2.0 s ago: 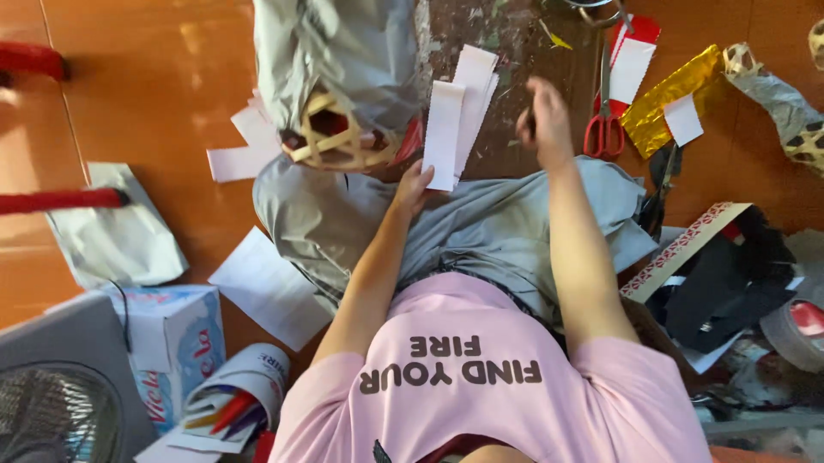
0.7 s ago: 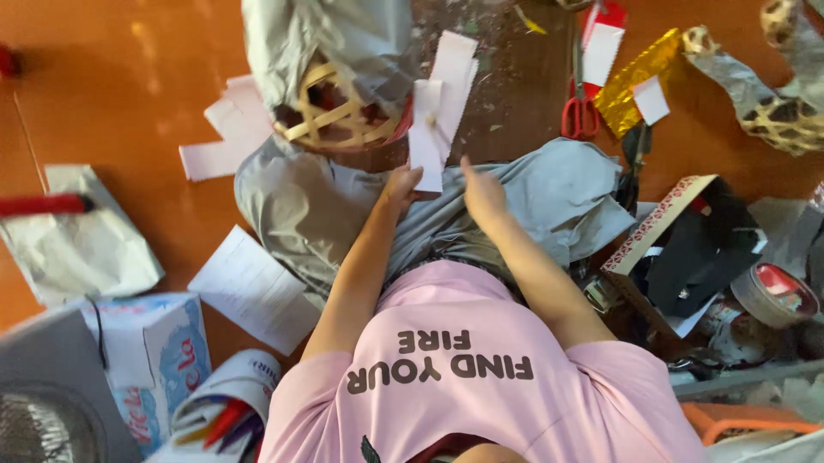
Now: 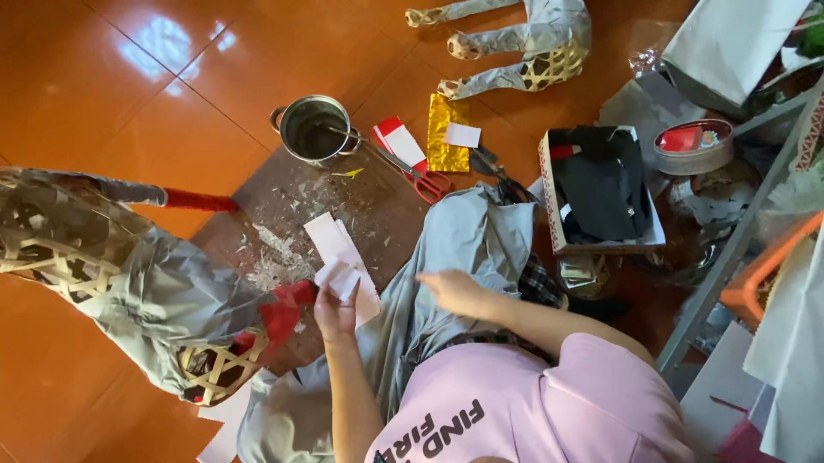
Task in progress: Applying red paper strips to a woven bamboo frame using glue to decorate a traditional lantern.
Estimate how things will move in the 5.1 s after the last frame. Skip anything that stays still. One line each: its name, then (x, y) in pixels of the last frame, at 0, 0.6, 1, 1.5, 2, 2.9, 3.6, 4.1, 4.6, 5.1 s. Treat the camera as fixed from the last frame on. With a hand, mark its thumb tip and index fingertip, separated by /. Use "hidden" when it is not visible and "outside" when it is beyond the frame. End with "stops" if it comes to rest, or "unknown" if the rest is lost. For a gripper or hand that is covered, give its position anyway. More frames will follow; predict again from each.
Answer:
thin glue brush: (384, 273) (322, 114) stops
red paper strip with white back: (337, 277) (337, 289) (340, 293) (341, 298) (301, 309) (277, 280) (283, 279) (262, 289) (271, 289) (272, 308)
left hand: (325, 282)/(334, 265) (323, 300)/(330, 289) (355, 308)/(326, 289) (338, 343)/(335, 338) (266, 361)/(263, 354) (203, 303)/(212, 294) (213, 299)/(210, 281) (202, 332)/(184, 305) (201, 325)/(192, 296) (267, 344)/(283, 334)
right hand: (433, 290)/(416, 279) (359, 297)/(321, 280) (352, 304)/(350, 307) (368, 255)/(359, 256) (346, 247)/(340, 249) (288, 216)/(288, 219) (290, 212)/(270, 204) (273, 215)/(253, 180) (268, 216)/(253, 184) (356, 252)/(358, 234)

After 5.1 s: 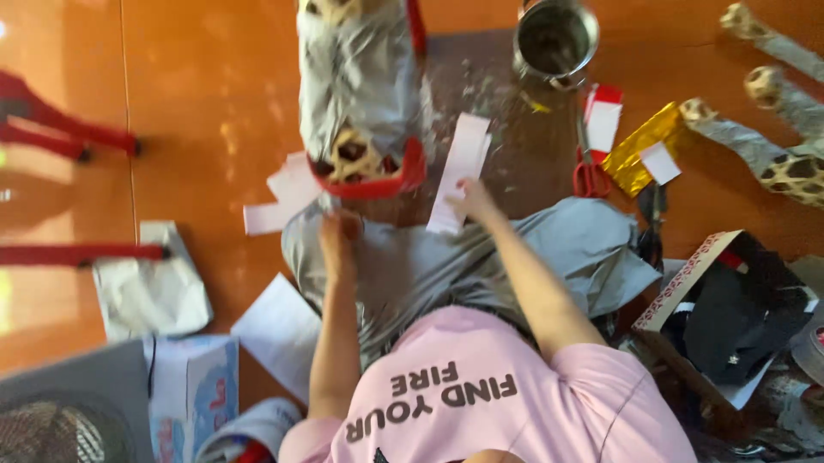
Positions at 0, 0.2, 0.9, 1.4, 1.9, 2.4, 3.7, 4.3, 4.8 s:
thin glue brush: (566, 64) (566, 64) (566, 64) (574, 39) (545, 57) (536, 87) (474, 217) (470, 167) (476, 151)
red paper strip with white back: (461, 167) (461, 167) (482, 178) (485, 160) (488, 136) (456, 149) (452, 165) (451, 164) (454, 156)
left hand: (333, 214)/(348, 217) (401, 222)/(407, 221) (448, 216)/(452, 215) (447, 205)/(442, 205) (447, 197)/(452, 197) (451, 199)/(458, 195) (457, 197)/(464, 194) (456, 207)/(466, 203) (452, 212)/(462, 209)
right hand: (445, 199)/(458, 187) (447, 211)/(460, 192) (450, 229)/(460, 219) (572, 70)/(576, 56) (544, 95)/(547, 104) (548, 95)/(533, 93) (508, 253)/(499, 238) (494, 202)/(490, 185) (497, 191)/(493, 171)

